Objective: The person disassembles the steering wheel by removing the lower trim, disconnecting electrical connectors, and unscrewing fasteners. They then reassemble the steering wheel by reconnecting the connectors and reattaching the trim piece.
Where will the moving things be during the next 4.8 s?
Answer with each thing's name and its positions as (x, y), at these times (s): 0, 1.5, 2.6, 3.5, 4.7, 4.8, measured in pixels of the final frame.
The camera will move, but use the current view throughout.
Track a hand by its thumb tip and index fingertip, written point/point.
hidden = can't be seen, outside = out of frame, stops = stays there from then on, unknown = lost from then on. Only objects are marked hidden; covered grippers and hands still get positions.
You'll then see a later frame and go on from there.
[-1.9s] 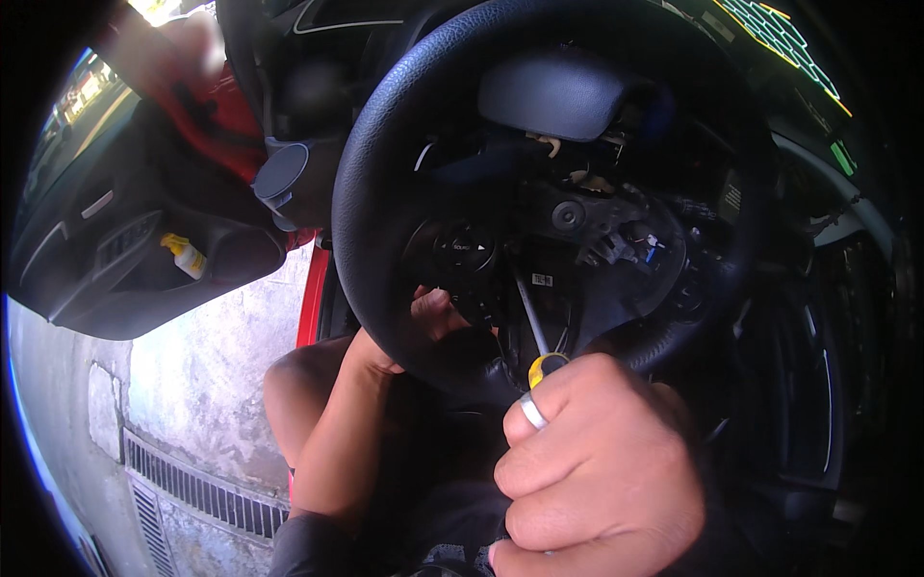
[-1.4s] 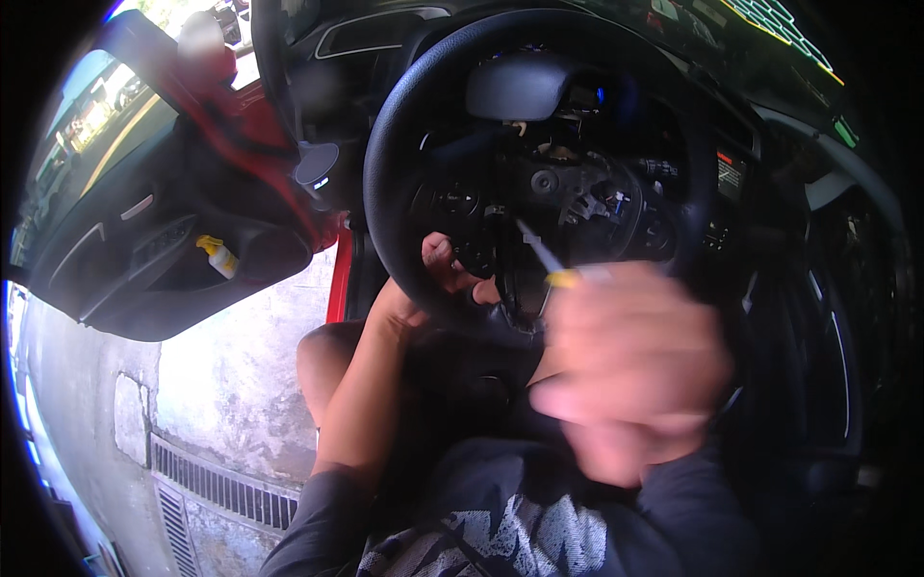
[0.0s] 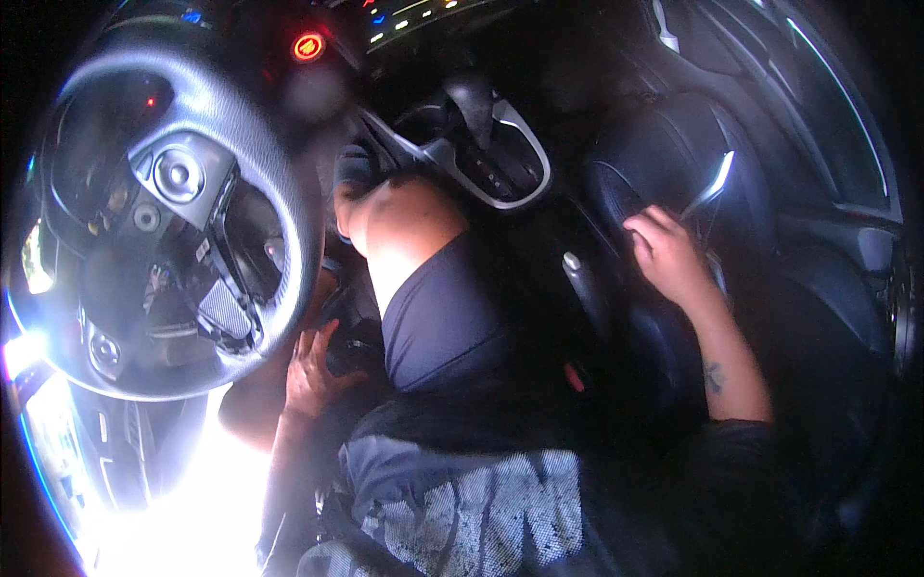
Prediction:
small black plastic switch cover: (354, 351) hidden (346, 389) (334, 405) (303, 402) (299, 399)
left hand: (358, 371)/(331, 321) (371, 340)/(359, 306) (335, 408)/(349, 371) (285, 399)/(321, 365) (287, 468)/(274, 362) (292, 464)/(270, 363)
right hand: (639, 239)/(633, 223) (618, 238)/(607, 218) (624, 227)/(619, 222) (560, 256)/(547, 267) (329, 403)/(337, 413) (327, 404)/(339, 415)

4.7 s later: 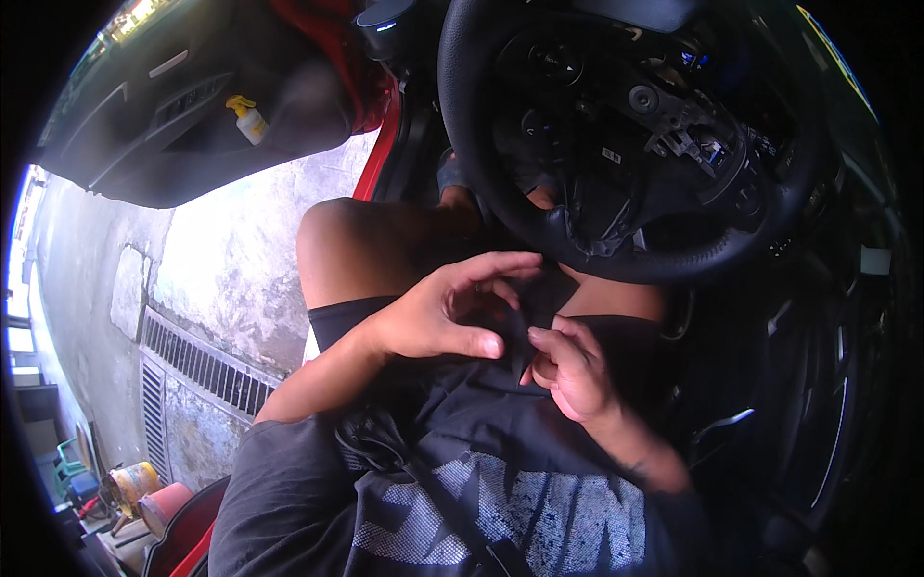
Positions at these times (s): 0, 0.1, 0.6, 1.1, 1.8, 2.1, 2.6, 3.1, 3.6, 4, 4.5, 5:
small black plastic switch cover: (534, 310) (532, 305) (538, 310) (470, 176) (516, 163) (538, 157) (578, 149) (572, 146) hidden hidden hidden hidden
left hand: (497, 352)/(534, 256) (510, 353)/(537, 254) (512, 331)/(532, 262) (456, 191)/(455, 153) (558, 145)/(571, 113) (546, 149)/(563, 124) (564, 164)/(557, 139) (566, 162)/(553, 102) (570, 156)/(568, 105) (568, 156)/(574, 110) (556, 112)/(576, 101) (555, 120)/(572, 108)
right hand: (530, 329)/(528, 343) (522, 327)/(527, 344) (536, 324)/(540, 353) (600, 324)/(588, 318) (585, 180)/(613, 147) (580, 173)/(603, 143) (593, 169)/(594, 138) (586, 173)/(588, 141) (594, 169)/(611, 136) (581, 131)/(638, 108) (589, 128)/(619, 112) (567, 139)/(598, 130)

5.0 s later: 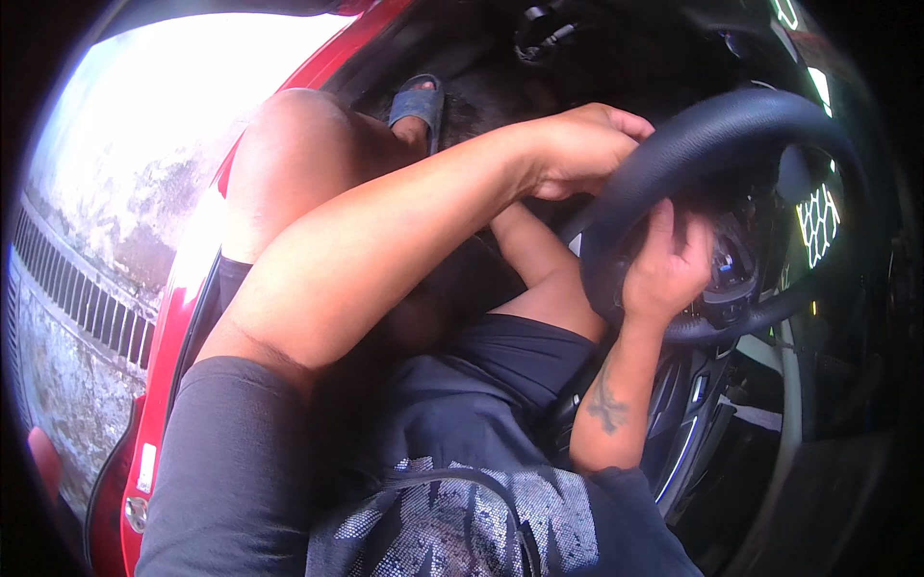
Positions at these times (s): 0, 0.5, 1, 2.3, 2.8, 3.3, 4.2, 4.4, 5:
small black plastic switch cover: hidden (646, 193) (643, 191) (634, 188) (622, 185) (610, 175) (613, 174) (607, 171) (622, 182)
left hand: (668, 178)/(672, 168) (645, 144)/(652, 148) (634, 136)/(634, 136) (600, 213)/(636, 142) (581, 217)/(624, 131) (612, 170)/(615, 133) (629, 112)/(636, 130) (626, 114)/(631, 126) (633, 109)/(640, 152)
right hand: (657, 194)/(674, 198) (634, 210)/(673, 212) (637, 202)/(673, 211) (673, 256)/(684, 242) (636, 259)/(649, 225) (655, 272)/(673, 254) (663, 282)/(679, 274) (661, 277)/(676, 267) (651, 265)/(672, 255)

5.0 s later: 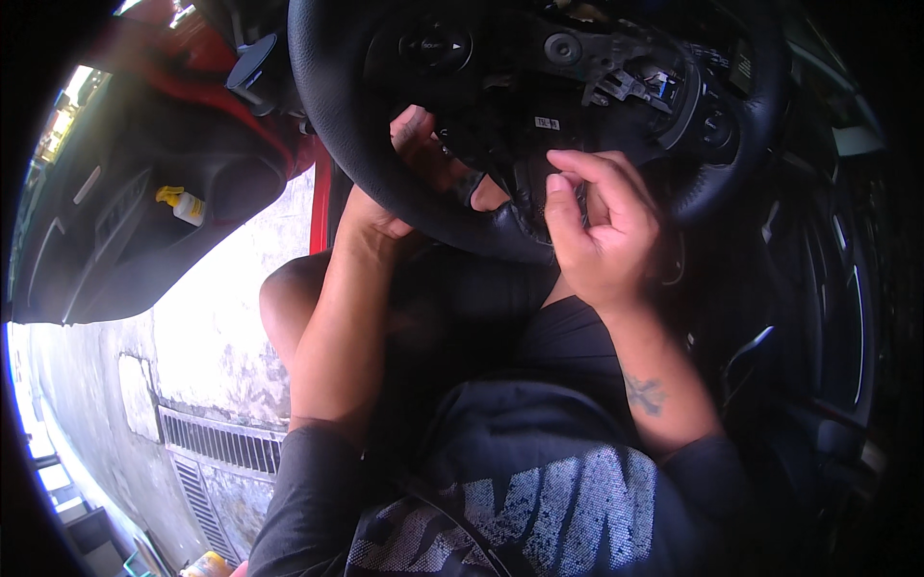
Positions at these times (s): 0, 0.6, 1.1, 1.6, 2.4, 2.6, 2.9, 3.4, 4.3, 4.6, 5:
small black plastic switch cover: (462, 147) (460, 144) (460, 149) (449, 152) (451, 152) (460, 149) (449, 149) (408, 159) (386, 163) (387, 156) (383, 156)
silver V-shaped steering wheel trim: (745, 349) (745, 349) (745, 349) (745, 349) (745, 349) (745, 349) (745, 349) (745, 349) (736, 351) (769, 343) (789, 310)
left hand: (395, 103)/(443, 114) (407, 120)/(438, 117) (420, 120)/(452, 121) (383, 123)/(414, 130) (404, 129)/(426, 121) (405, 133)/(432, 129) (392, 115)/(432, 118) (337, 132)/(390, 129) (333, 139)/(387, 133) (329, 137)/(374, 138) (315, 139)/(353, 140)
right hand: (552, 182)/(554, 155) (484, 171)/(516, 161) (521, 179)/(550, 149) (636, 360)/(641, 346) (608, 366)/(609, 350) (610, 366)/(612, 350) (611, 366)/(613, 350) (612, 367)/(614, 352) (732, 367)/(732, 364) (770, 357)/(770, 350) (807, 330)/(799, 312)

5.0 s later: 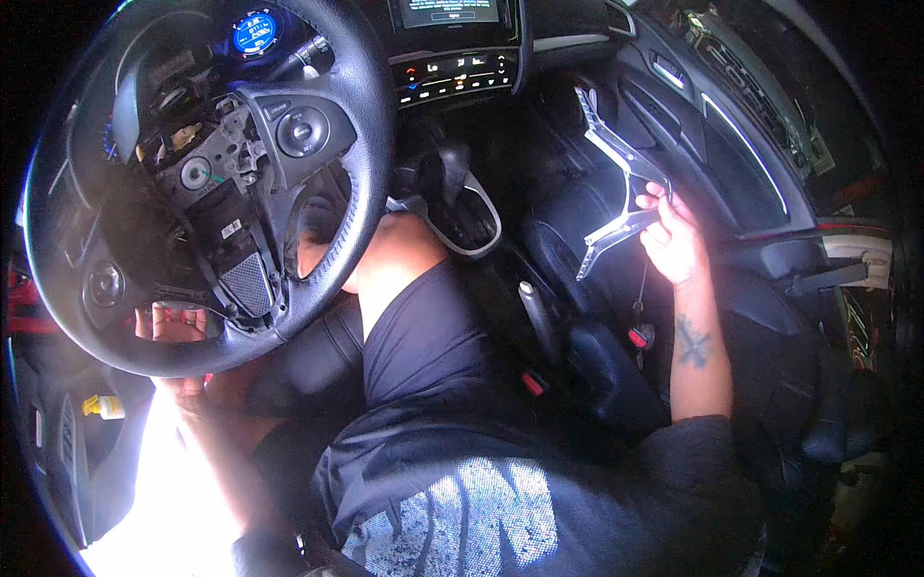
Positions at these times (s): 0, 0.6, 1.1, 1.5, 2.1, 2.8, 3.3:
small black plastic switch cover: (183, 300) (194, 289) (201, 301) (220, 265) (217, 262) (208, 270) hidden
silver V-shaped steering wheel trim: (631, 190) (627, 139) (646, 133) (439, 203) (287, 196) (265, 258) (237, 182)
left hand: (138, 316)/(157, 303) (133, 328)/(149, 302) (130, 332)/(150, 309) (157, 299)/(180, 263) (155, 293)/(177, 259) (131, 311)/(170, 252) (136, 305)/(187, 249)
right hand: (667, 195)/(647, 185) (692, 176)/(656, 133) (716, 187)/(676, 119) (571, 350)/(536, 324) (359, 366)/(351, 357) (313, 298)/(277, 297) (416, 359)/(365, 325)

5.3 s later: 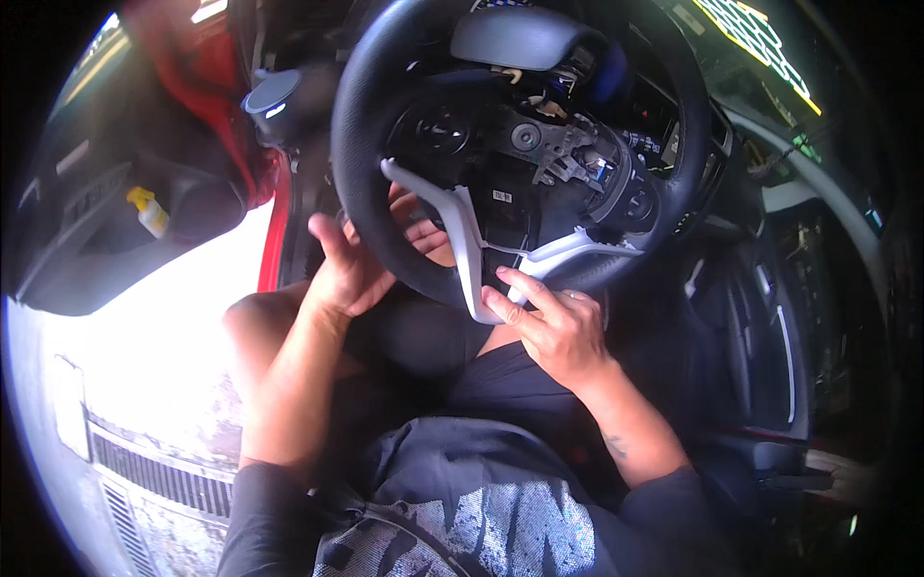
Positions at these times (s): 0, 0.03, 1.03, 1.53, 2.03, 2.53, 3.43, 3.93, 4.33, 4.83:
silver V-shaped steering wheel trim: (501, 255) (498, 253) (467, 296) (472, 298) (490, 275) (478, 303) (490, 279) (489, 289) stops
left hand: (303, 221)/(415, 172) (303, 234)/(414, 171) (411, 314)/(367, 261) (430, 315)/(372, 266) (435, 307)/(381, 253) (432, 320)/(382, 284) (437, 302)/(419, 292) (427, 322)/(380, 274) (425, 317)/(352, 242) (426, 320)/(368, 242)
right hand: (510, 315)/(487, 289) (506, 318)/(486, 288) (496, 344)/(482, 327) (494, 351)/(480, 335) (504, 325)/(493, 310) (492, 334)/(479, 324) (503, 325)/(493, 309) (496, 329)/(485, 313) (493, 335)/(484, 319) (493, 337)/(485, 319)

